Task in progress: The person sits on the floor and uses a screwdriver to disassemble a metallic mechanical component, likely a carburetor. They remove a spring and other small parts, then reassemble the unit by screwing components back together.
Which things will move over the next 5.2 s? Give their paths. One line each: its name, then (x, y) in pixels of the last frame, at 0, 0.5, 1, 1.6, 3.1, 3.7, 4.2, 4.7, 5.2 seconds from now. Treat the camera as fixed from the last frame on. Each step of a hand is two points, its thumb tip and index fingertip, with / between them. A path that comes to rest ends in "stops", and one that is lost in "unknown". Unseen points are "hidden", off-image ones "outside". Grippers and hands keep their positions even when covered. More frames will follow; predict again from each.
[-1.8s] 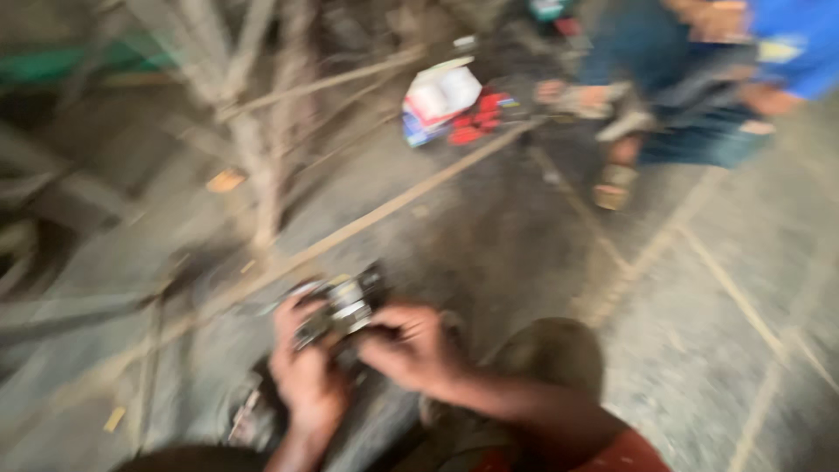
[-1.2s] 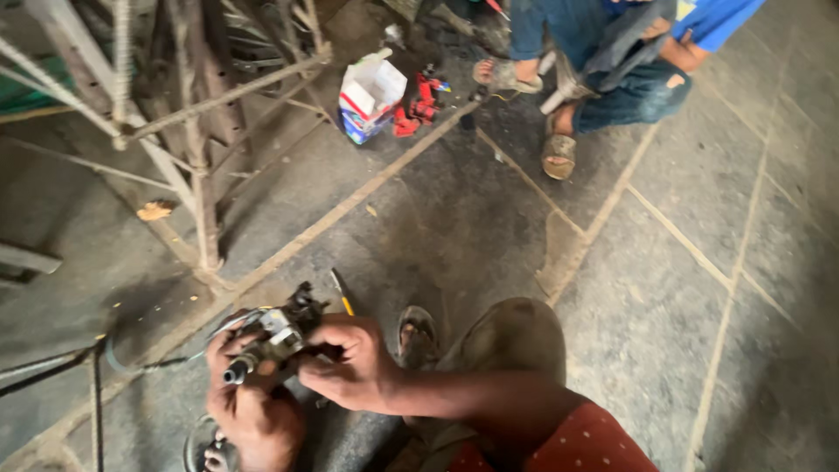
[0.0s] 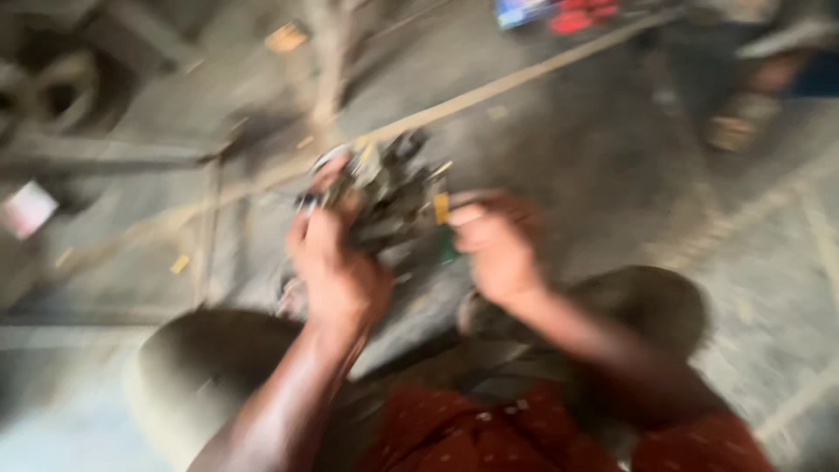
metal carburetor: (374, 194) (331, 191) (326, 173) (400, 204) (472, 317) (480, 315) (484, 327) stops
small silver screw: hidden (470, 232) hidden hidden hidden (494, 285) (484, 312) stops
left hand: (336, 204)/(345, 165) (279, 197)/(297, 159) (287, 181)/(309, 167) (394, 247)/(382, 200) (446, 337)/(449, 279) (464, 335)/(472, 291) (463, 348)/(476, 298) stops
right hand: (479, 219)/(464, 222) (491, 233)/(476, 203) (415, 243)/(416, 241) (398, 254)/(399, 253) (521, 190)/(521, 177) (515, 289)/(504, 285) (496, 318)/(482, 311) (504, 329)/(494, 319) (497, 324)/(489, 320)

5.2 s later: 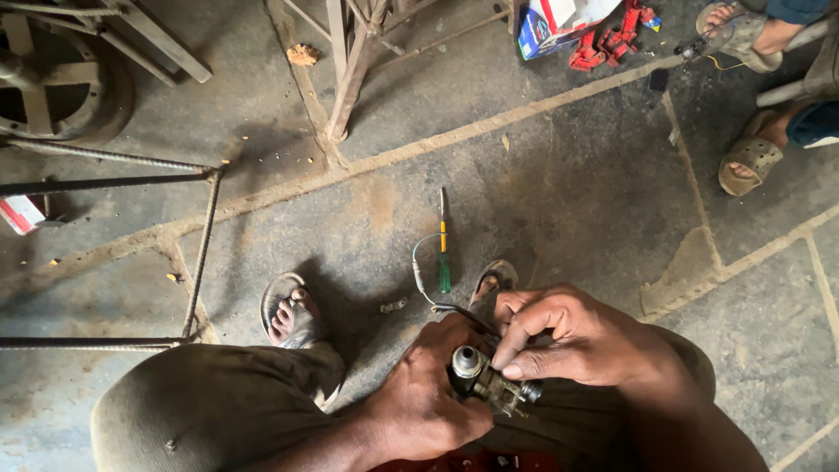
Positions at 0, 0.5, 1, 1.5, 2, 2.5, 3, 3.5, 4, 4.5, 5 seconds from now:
metal carburetor: (493, 382) (483, 373) (423, 330) (488, 355) (489, 365) (489, 367) (487, 364) (486, 361) (429, 300) (380, 252) (394, 248)
green and yellow screwdriver: (443, 240) (443, 240) (443, 240) (443, 240) (443, 240) (443, 240) (443, 240) (443, 240) (443, 240) (443, 240) (470, 255)
small silver screw: (498, 370) (496, 360) (494, 350) (493, 340) (494, 351) (495, 353) (492, 353) (489, 349) hidden hidden hidden
left hand: (480, 405)/(492, 347) (469, 378)/(477, 337) (420, 319)/(422, 292) (487, 364)/(471, 324) (487, 376)/(474, 335) (491, 382)/(475, 331) (490, 384)/(473, 330) (490, 377)/(471, 328) (417, 330)/(402, 270) (366, 284)/(344, 229) (363, 274)/(361, 209)
right hand: (512, 378)/(502, 372) (488, 358)/(485, 348) (467, 333)/(467, 323) (508, 353)/(501, 333) (504, 364)/(503, 346) (510, 365)/(506, 345) (500, 361)/(500, 349) (502, 359)/(499, 341) (499, 188)/(494, 181) (441, 247)/(443, 240) (437, 271)/(443, 259)

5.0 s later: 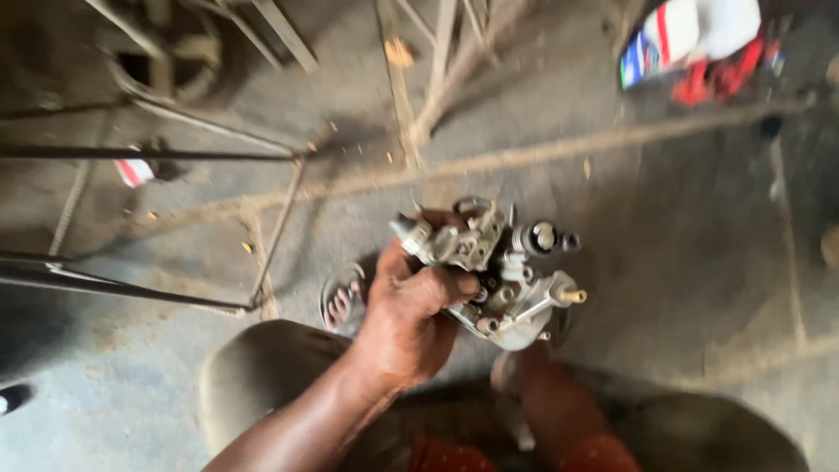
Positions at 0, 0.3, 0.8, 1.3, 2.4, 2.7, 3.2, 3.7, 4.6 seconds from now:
metal carburetor: (492, 273) (511, 285) (556, 337) (404, 228) (537, 373) (590, 468) (572, 445) (581, 458) (582, 439)
green and yellow screwdriver: (544, 292) (556, 307) (652, 266) (489, 405) outside outside outside outside outside
left hand: (458, 292)/(465, 229) (448, 264)/(495, 232) (514, 312)/(535, 274) (337, 219)/(366, 189) (528, 401)/(516, 296) outside/(572, 443) outside/(566, 417) outside/(571, 424) outside/(582, 405)
right hand: (490, 295)/(498, 284) (518, 286)/(528, 267) (725, 217)/(706, 216) (613, 261)/(617, 226) (733, 312)/outside outside outside outside outside

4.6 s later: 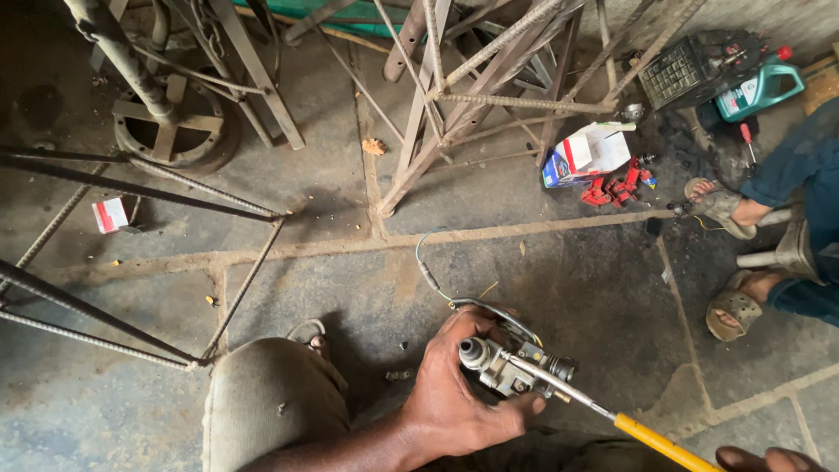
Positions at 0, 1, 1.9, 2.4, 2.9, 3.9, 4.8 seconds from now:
green and yellow screwdriver: (649, 437) (691, 422) (672, 386) (670, 378) (660, 371) stops
left hand: (531, 403)/(509, 341) (546, 395)/(517, 340) (545, 392)/(520, 344) (547, 398)/(522, 351) (546, 398)/(522, 355) (539, 390)/(515, 357) (541, 391)/(513, 355)
right hand: (707, 421)/(740, 374) (679, 409)/(688, 385) (649, 372)/(656, 361) (631, 366)/(650, 356) (640, 372)/(654, 339) (635, 374)/(645, 346) (631, 375)/(651, 347)

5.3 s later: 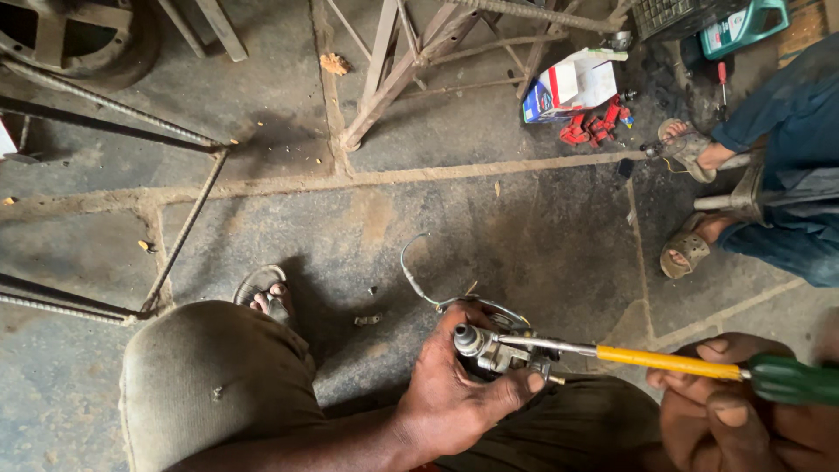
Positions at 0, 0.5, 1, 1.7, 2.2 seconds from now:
metal carburetor: (505, 354) (504, 354) (481, 328) (470, 310) (458, 317)
green and yellow screwdriver: (671, 363) (670, 397) (651, 364) (623, 333) (579, 320)
left hand: (535, 380)/(510, 333) (535, 383)/(508, 330) (502, 352)/(471, 294) (481, 331)/(460, 274) (465, 324)/(450, 283)
right hand: (744, 397)/(748, 316) (807, 420)/(802, 361) (787, 388)/(771, 346) (700, 343)/(715, 318) (641, 339)/(648, 320)

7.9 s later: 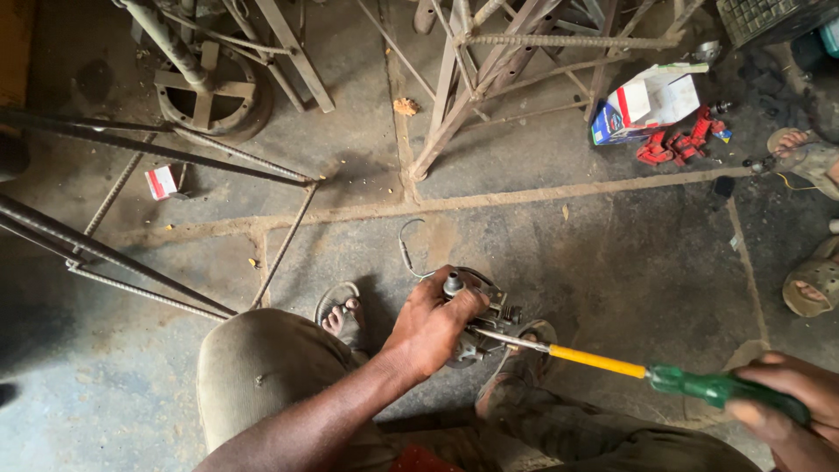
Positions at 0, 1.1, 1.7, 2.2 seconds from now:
metal carburetor: (478, 321) (477, 311) (437, 300) (444, 293)
green and yellow screwdriver: (629, 370) (622, 342) (589, 304) (587, 314)
left hand: (479, 298)/(470, 292) (473, 281)/(445, 265) (438, 281)/(436, 274) (446, 273)/(445, 268)
right hand: (728, 401)/(729, 378) (748, 347)/(729, 340) (708, 334)/(720, 299) (763, 332)/(744, 353)

